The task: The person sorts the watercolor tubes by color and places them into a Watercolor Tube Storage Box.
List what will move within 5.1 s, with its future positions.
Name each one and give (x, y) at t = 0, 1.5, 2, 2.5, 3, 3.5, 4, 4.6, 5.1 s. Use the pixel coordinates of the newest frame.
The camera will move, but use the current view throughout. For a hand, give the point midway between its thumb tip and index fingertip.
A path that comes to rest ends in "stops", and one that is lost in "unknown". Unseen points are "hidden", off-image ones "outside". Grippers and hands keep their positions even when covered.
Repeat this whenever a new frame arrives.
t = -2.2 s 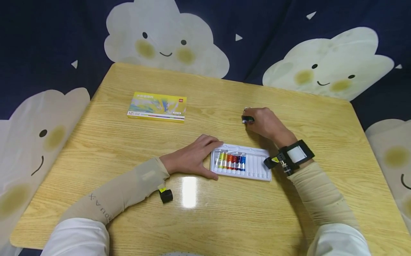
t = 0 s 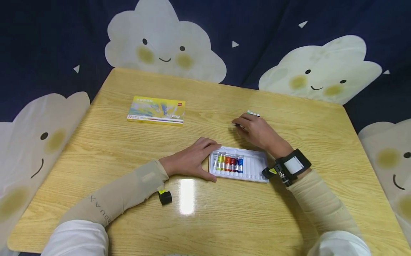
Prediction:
dark blue paint tube: (238, 125) (243, 136) (245, 140) (247, 147) (250, 150) (249, 152) (248, 155) (247, 164) (246, 165)
right hand: (236, 126) (242, 137) (244, 141) (247, 145) (250, 146) (250, 148) (249, 150) (248, 156) (248, 157)

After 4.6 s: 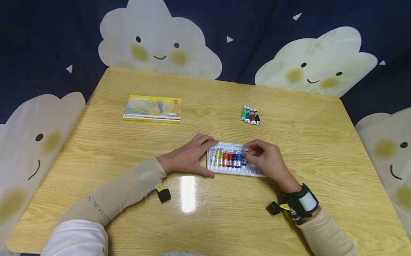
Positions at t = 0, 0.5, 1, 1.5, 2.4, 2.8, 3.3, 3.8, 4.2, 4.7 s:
right hand: (245, 151) (245, 152) (244, 154) (245, 154) (245, 155) (245, 154) (248, 150) (254, 144) (256, 139) (255, 131)

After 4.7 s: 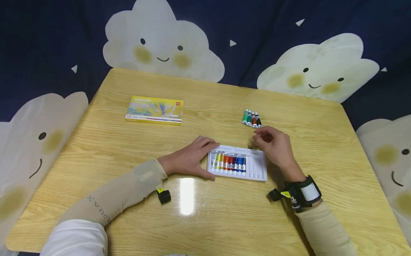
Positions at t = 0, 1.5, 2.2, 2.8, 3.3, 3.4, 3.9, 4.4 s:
light green paint tube: (245, 117) (245, 117) (243, 118) (241, 118) (239, 117) (239, 117) (235, 119) (234, 119)
right hand: (257, 134) (250, 115) (246, 117) (243, 119) (241, 118) (240, 118) (237, 120) (236, 121)

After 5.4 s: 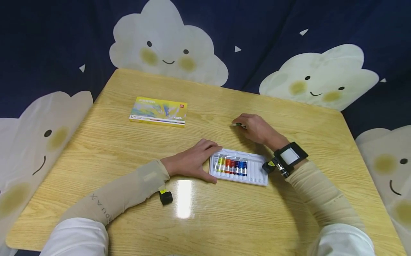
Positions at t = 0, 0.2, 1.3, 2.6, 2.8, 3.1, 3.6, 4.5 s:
light green paint tube: (238, 125) (239, 126) (241, 129) (244, 136) (245, 137) (245, 138) (246, 142) (247, 151)
right hand: (237, 126) (237, 126) (240, 130) (242, 131) (244, 133) (245, 134) (248, 138) (248, 146)

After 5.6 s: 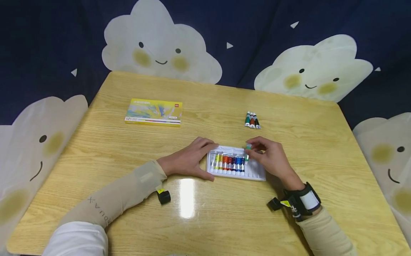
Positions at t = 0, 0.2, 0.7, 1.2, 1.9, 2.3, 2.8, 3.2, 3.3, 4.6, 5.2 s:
light green paint tube: (247, 154) (247, 157) (247, 164) stops
right hand: (248, 148) (248, 150) (248, 154) (248, 155) (248, 155) (248, 157) (248, 159) (248, 161) (248, 161) (247, 166) (248, 158)

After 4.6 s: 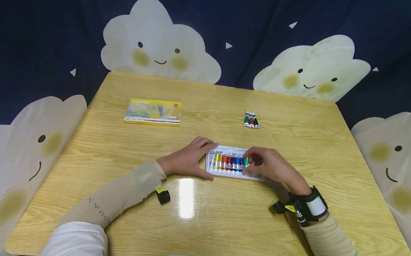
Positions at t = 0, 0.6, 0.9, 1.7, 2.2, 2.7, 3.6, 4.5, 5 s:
right hand: (246, 165) (247, 158) (248, 155) (250, 144) (250, 134) (252, 127) (250, 121) (248, 121) (247, 123)

